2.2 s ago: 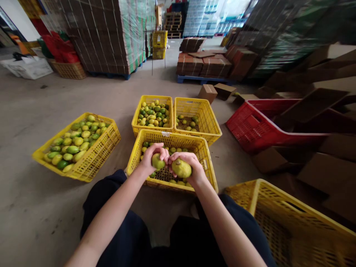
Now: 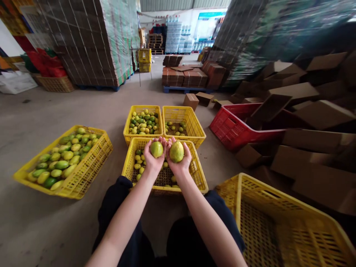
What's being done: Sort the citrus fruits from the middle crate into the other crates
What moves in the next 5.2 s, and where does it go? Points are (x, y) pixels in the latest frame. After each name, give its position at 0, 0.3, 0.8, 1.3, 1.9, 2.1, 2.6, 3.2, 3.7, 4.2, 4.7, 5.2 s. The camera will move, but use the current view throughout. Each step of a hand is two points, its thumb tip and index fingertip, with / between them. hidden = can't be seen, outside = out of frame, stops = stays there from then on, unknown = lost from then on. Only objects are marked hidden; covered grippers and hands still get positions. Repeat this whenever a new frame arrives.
small yellow-green lemon: (156, 149) (157, 144) (155, 144) (155, 147) (153, 152) (152, 152) (156, 172) hidden hidden hidden hidden hidden
large yellow-green lemon: (176, 152) (179, 148) (175, 147) (173, 147) (175, 153) (175, 152) (188, 151) (196, 151) (173, 163) hidden hidden hidden
left hand: (152, 141)/(155, 140) (153, 140)/(158, 138) (164, 150)/(155, 139) (161, 145)/(154, 142) (151, 144)/(159, 143) (151, 144)/(157, 144) (157, 159)/(159, 163) (150, 121)/(148, 124) (146, 167)/(143, 170) (140, 161)/(136, 162) (141, 175)/(139, 176) (146, 158)/(148, 152)
right hand: (182, 143)/(177, 139) (185, 143)/(180, 141) (168, 152)/(176, 140) (168, 149)/(173, 141) (176, 144)/(170, 146) (176, 145)/(170, 144) (192, 141)/(186, 138) (199, 141)/(195, 138) (174, 155)/(171, 156) unknown

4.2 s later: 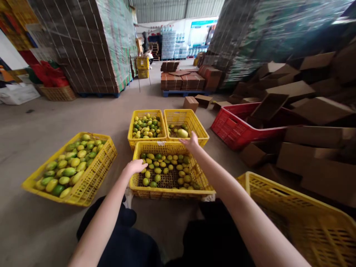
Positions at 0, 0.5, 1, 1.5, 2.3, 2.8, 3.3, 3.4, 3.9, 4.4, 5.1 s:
bumpy pointed yellow-green lemon: hidden hidden hidden hidden (148, 164) (152, 161) (154, 160) (153, 161) (163, 158) (168, 153) (167, 160)
round yellow-green lemon: hidden hidden hidden hidden hidden hidden (182, 166) (183, 157) (191, 162) (189, 157) (182, 160)
left hand: (148, 165)/(144, 166) (148, 179)/(147, 180) (152, 161)/(152, 156) (157, 160)/(156, 158) (149, 154)/(152, 154) (151, 152)/(154, 155) (153, 151)/(157, 152) (150, 151)/(155, 151) (159, 148)/(167, 152) (175, 159)/(165, 147) (175, 166)/(172, 153)

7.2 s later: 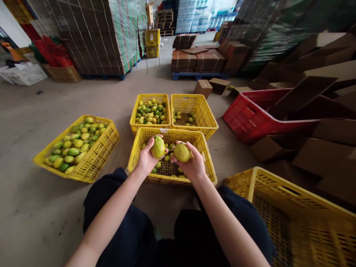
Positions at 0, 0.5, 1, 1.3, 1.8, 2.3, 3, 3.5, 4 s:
bumpy pointed yellow-green lemon: (158, 147) (157, 151) (156, 150) (154, 152) (156, 153) (157, 161) (168, 153) (171, 151) (174, 153)
round yellow-green lemon: (182, 153) (180, 154) (180, 154) (179, 155) (175, 152) (159, 147) (156, 147) (158, 147) (155, 145)
left hand: (155, 137)/(161, 137) (152, 136)/(163, 140) (154, 138)/(161, 141) (154, 138)/(159, 143) (154, 142)/(159, 139) (155, 144)/(163, 144) (150, 136)/(159, 141) (155, 143)/(160, 137) (150, 138)/(158, 140)
right hand: (186, 141)/(179, 142) (186, 139)/(176, 145) (183, 140)/(175, 146) (181, 141)/(175, 147) (181, 143)/(176, 143) (151, 168)/(152, 151) (163, 156)/(165, 143) (163, 155)/(169, 144) (173, 146)/(174, 145)

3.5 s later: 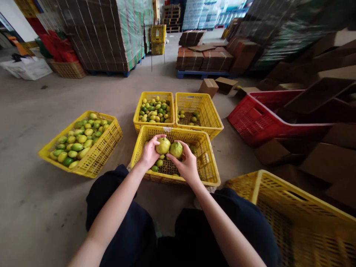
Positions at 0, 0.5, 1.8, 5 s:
bumpy pointed yellow-green lemon: (176, 150) (178, 152) (188, 150) hidden
round yellow-green lemon: (162, 145) (159, 144) (163, 144) (199, 116)
left hand: (160, 142)/(165, 136) (154, 136)/(163, 139) (159, 136)/(168, 133) (198, 112)/(196, 114)
right hand: (168, 154)/(174, 143) (178, 145)/(179, 145) (192, 142)/(188, 137) (169, 181)/(169, 176)

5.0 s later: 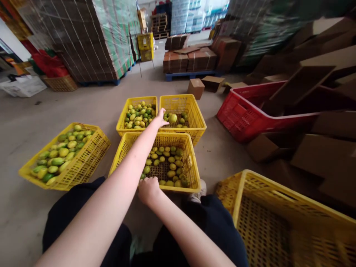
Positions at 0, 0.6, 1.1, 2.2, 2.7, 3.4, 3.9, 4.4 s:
dark green citrus fruit: hidden (150, 148) (150, 148) (128, 155) (129, 148) (127, 147) (119, 147) (125, 147)
large yellow lemon: (177, 184) (177, 184) (177, 184) (177, 184) (177, 186) (162, 150) (153, 149) (154, 149)
left hand: (170, 115)/(170, 117) (140, 162)/(139, 162) (149, 154)/(148, 150) (130, 152)/(136, 151) (128, 146)/(136, 152) (131, 142)/(135, 146) (120, 138)/(131, 146) (138, 156)/(134, 139)
right hand: (140, 191)/(143, 184) (149, 197)/(149, 188) (161, 196)/(158, 187) (173, 177)/(174, 167) (174, 182)/(172, 183) (158, 151)/(162, 151) (148, 150)/(149, 148) (148, 153)/(151, 139)

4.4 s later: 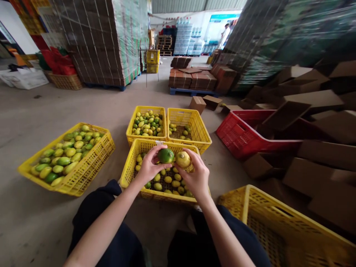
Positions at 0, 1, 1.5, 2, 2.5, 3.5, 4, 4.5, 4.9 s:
dark green citrus fruit: (165, 156) (163, 159) (164, 153) (162, 151) (159, 150) (159, 149) (159, 152) (155, 158) (156, 161)
large yellow lemon: (183, 159) (177, 164) (182, 156) (179, 154) (176, 154) (173, 154) (173, 156) (177, 163) (174, 167)
left hand: (173, 165)/(167, 149) (160, 149)/(169, 160) (170, 164)/(164, 146) (166, 162)/(162, 143) (155, 146)/(156, 149) (154, 146)/(155, 143) (159, 150)/(160, 148) (153, 148)/(159, 155) (157, 154)/(163, 156)
right hand: (178, 162)/(182, 150) (177, 153)/(172, 161) (174, 162)/(188, 153) (173, 161)/(180, 147) (181, 155)/(178, 151) (179, 156)/(176, 152) (173, 157)/(172, 152) (178, 155)/(173, 158) (173, 155)/(168, 159)

